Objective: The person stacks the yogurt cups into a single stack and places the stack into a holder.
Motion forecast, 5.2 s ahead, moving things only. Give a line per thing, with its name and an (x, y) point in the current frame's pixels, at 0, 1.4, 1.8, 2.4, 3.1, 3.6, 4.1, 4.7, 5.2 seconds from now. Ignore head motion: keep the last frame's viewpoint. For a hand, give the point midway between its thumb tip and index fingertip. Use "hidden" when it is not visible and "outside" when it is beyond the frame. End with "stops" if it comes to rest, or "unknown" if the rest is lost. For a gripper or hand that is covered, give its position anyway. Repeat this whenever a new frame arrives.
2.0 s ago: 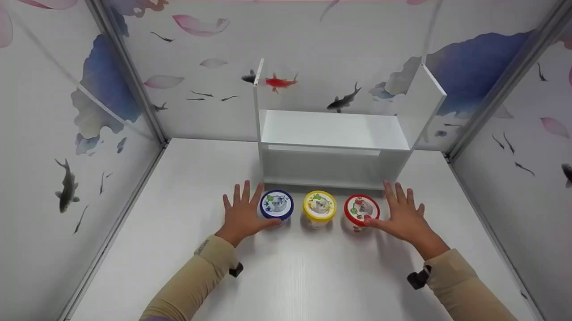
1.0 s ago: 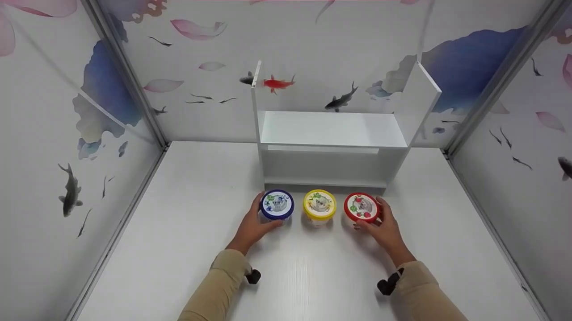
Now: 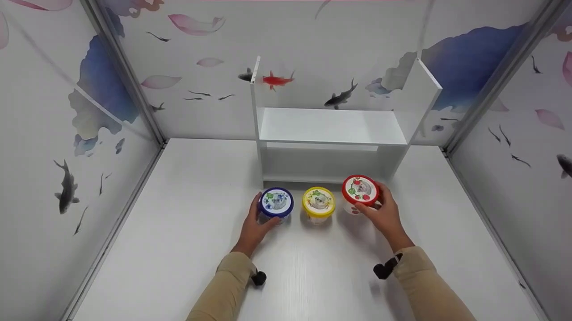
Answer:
yogurt cup with red lid: (359, 195) (313, 182) (301, 183) (286, 186) (280, 190) stops
right hand: (366, 193) (322, 179) (310, 181) (296, 183) (288, 187) (288, 185) (300, 184) (321, 188) (325, 196)

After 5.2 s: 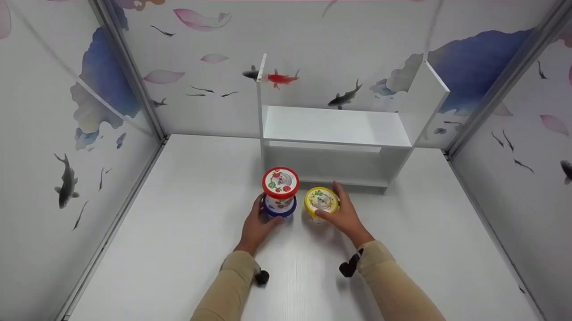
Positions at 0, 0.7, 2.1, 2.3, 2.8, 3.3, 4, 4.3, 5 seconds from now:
yogurt cup with yellow lid: (320, 205) (321, 205) (322, 184) (321, 180) (319, 173) (314, 164) (293, 165) (288, 166) (281, 168)
right hand: (327, 197) (326, 204) (328, 181) (328, 177) (324, 168) (319, 160) (300, 160) (294, 162) (289, 163)

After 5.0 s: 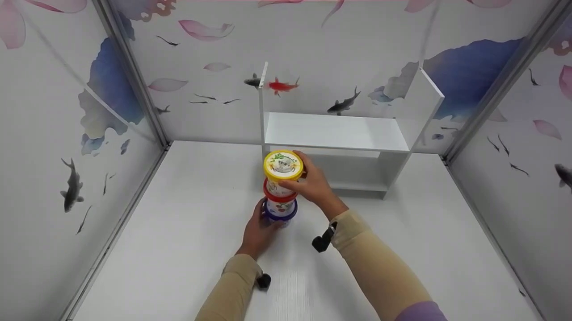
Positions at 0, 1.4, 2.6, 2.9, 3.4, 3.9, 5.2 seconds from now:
yogurt cup with blue lid: (280, 214) (280, 214) (282, 214) (283, 215) (290, 210) (297, 204) (300, 166)
yogurt cup with red lid: (281, 199) (281, 199) (283, 198) (284, 199) (292, 191) (300, 183) (305, 138)
yogurt cup with yellow lid: (282, 172) (281, 172) (283, 172) (284, 172) (292, 164) (301, 154) (305, 102)
right hand: (290, 167) (381, 158) (413, 143) (414, 145) (414, 145) (413, 146) (412, 151)

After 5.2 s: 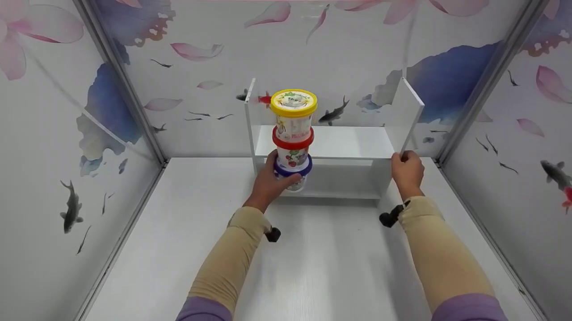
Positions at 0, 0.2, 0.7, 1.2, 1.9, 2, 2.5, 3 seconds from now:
yogurt cup with blue lid: (292, 176) (293, 169) (292, 153) (292, 146) (296, 143) (296, 143) (298, 137) (299, 134)
yogurt cup with red lid: (293, 149) (294, 142) (292, 125) (292, 119) (296, 116) (296, 116) (298, 111) (298, 109)
yogurt cup with yellow lid: (293, 114) (295, 106) (291, 87) (293, 81) (296, 81) (297, 81) (299, 76) (299, 73)
left hand: (296, 163) (297, 156) (295, 139) (294, 134) (299, 131) (299, 131) (300, 126) (299, 124)

